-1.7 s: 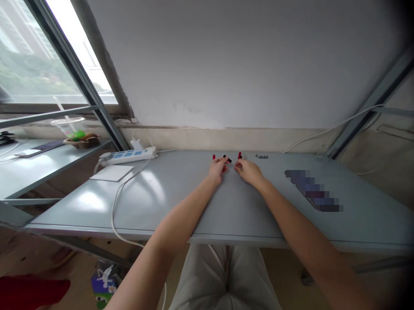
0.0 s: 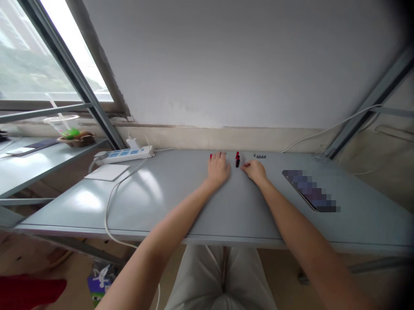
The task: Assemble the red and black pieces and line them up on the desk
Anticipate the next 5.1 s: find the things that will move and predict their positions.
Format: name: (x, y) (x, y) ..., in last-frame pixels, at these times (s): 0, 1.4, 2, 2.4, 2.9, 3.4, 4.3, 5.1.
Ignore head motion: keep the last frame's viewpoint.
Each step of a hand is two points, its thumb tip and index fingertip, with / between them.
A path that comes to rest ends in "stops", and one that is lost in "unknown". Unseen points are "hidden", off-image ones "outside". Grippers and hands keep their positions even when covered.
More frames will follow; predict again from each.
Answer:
small red piece: (211, 157) (228, 160) (226, 158) (227, 161) (229, 166) (237, 167) (237, 169) (233, 165)
left hand: (228, 165)/(227, 155) (225, 160)/(227, 158) (222, 159)/(225, 157) (227, 162)/(227, 159) (229, 169)/(230, 166) (239, 169)/(239, 170) (236, 170)/(238, 170) (231, 166)/(230, 166)
right hand: (241, 168)/(243, 168) (234, 159)/(234, 168) (232, 160)/(232, 162) (233, 165)/(232, 164) (248, 170)/(247, 171) (246, 172)/(246, 172) (245, 171)/(247, 171) (249, 172)/(248, 170)

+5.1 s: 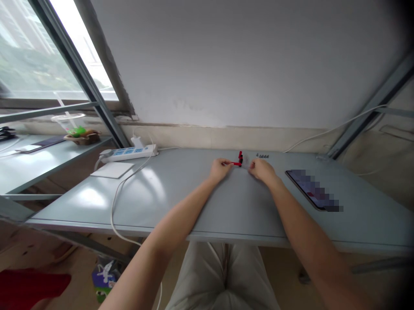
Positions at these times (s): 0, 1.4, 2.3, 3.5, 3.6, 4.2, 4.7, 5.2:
small red piece: (236, 164) (232, 161) (215, 158) stops
small black piece: (240, 161) (240, 161) (240, 161) (235, 163) stops
left hand: (233, 165)/(233, 165) (238, 165)/(236, 168) (216, 163)/(213, 164) (233, 164)/(232, 165) stops
right hand: (251, 171)/(251, 169) (236, 168)/(235, 166) (250, 169)/(253, 168) (245, 166)/(247, 166) (245, 166)/(247, 166) (247, 167)/(248, 166) (250, 168)/(249, 167) (250, 168)/(249, 167)

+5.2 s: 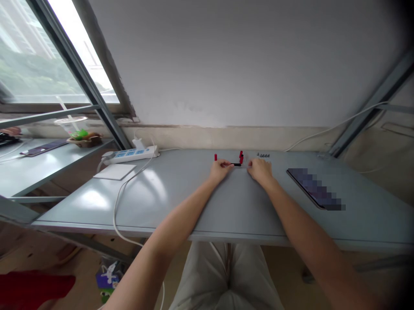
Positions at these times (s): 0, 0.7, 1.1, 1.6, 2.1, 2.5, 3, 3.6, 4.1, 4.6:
small black piece: (236, 164) (237, 165) (237, 166) (232, 162) (221, 157) stops
small red piece: (241, 159) (241, 159) (241, 159) (241, 159) (241, 159) (241, 159) (241, 159) (241, 158) (234, 163) (229, 165)
left hand: (234, 165)/(231, 166) (234, 167)/(232, 167) (235, 165)/(232, 165) (217, 162)/(210, 160) (219, 163)/(216, 163) (219, 164)/(216, 164) (231, 172)/(230, 169) (241, 163)/(242, 161) (231, 165)/(231, 165) (227, 167)/(226, 167)
right hand: (251, 168)/(250, 166) (244, 167)/(241, 164) (242, 168)/(241, 167) (230, 169)/(231, 167) (221, 163)/(221, 162) (220, 163)/(221, 162) (243, 171)/(243, 168) (246, 173)/(245, 166) (243, 172)/(243, 166) (242, 171)/(242, 168)

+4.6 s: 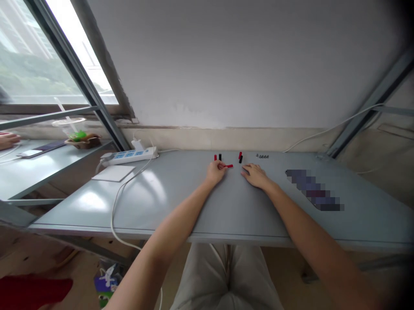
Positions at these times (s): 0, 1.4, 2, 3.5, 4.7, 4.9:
small red piece: (229, 166) (235, 167) (235, 167) (224, 158) stops
left hand: (226, 168)/(226, 168) (233, 168)/(232, 168) (232, 167)/(231, 167) (217, 160)/(217, 161) (238, 162)/(241, 161) (235, 162)/(238, 161)
right hand: (242, 172)/(241, 169) (240, 164)/(240, 166) (239, 170)/(238, 168) (224, 164)/(226, 161) (245, 171)/(242, 165) (243, 170)/(241, 165)

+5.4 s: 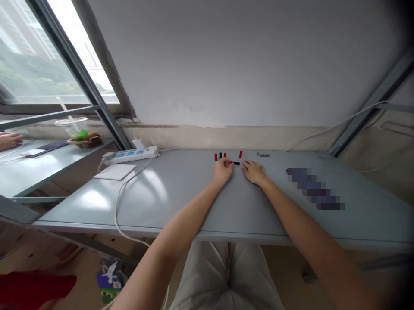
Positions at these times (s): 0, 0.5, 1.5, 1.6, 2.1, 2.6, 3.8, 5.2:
small black piece: (235, 163) (233, 162) (234, 162) (235, 162) (240, 163) (240, 164) (232, 157) (229, 155)
left hand: (233, 164)/(232, 163) (230, 163)/(229, 162) (230, 162)/(230, 161) (231, 162)/(231, 162) (237, 166)/(236, 165) (236, 166)/(235, 165) (221, 157)/(223, 159) (230, 166)/(232, 168)
right hand: (243, 167)/(242, 163) (251, 160)/(249, 159) (250, 159)/(249, 161) (250, 159)/(250, 161) (245, 160)/(246, 162) (244, 161)/(245, 164) (231, 163)/(231, 163) (239, 157)/(242, 157)

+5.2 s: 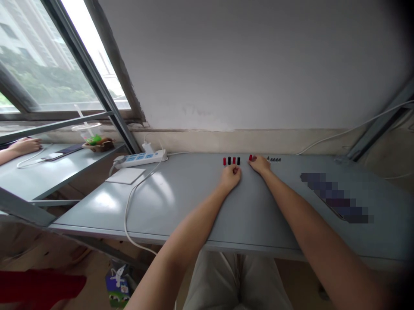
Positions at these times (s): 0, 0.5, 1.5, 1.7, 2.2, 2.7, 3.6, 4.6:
small red piece: (251, 158) (253, 165) (243, 164) (245, 166) (246, 167) (248, 163) (245, 160) (245, 160)
left hand: (240, 170)/(241, 173) (240, 171)/(242, 173) (240, 165)/(239, 164) (241, 166)/(241, 165) (244, 169)/(243, 168) (234, 164)/(235, 164) (245, 177)/(247, 175) (246, 179)/(249, 174)
right hand: (248, 161)/(251, 161) (251, 169)/(251, 169) (252, 170)/(251, 168) (252, 170)/(251, 168) (250, 170)/(247, 168) (246, 168)/(247, 167) (248, 173)/(247, 168) (249, 175)/(247, 169)

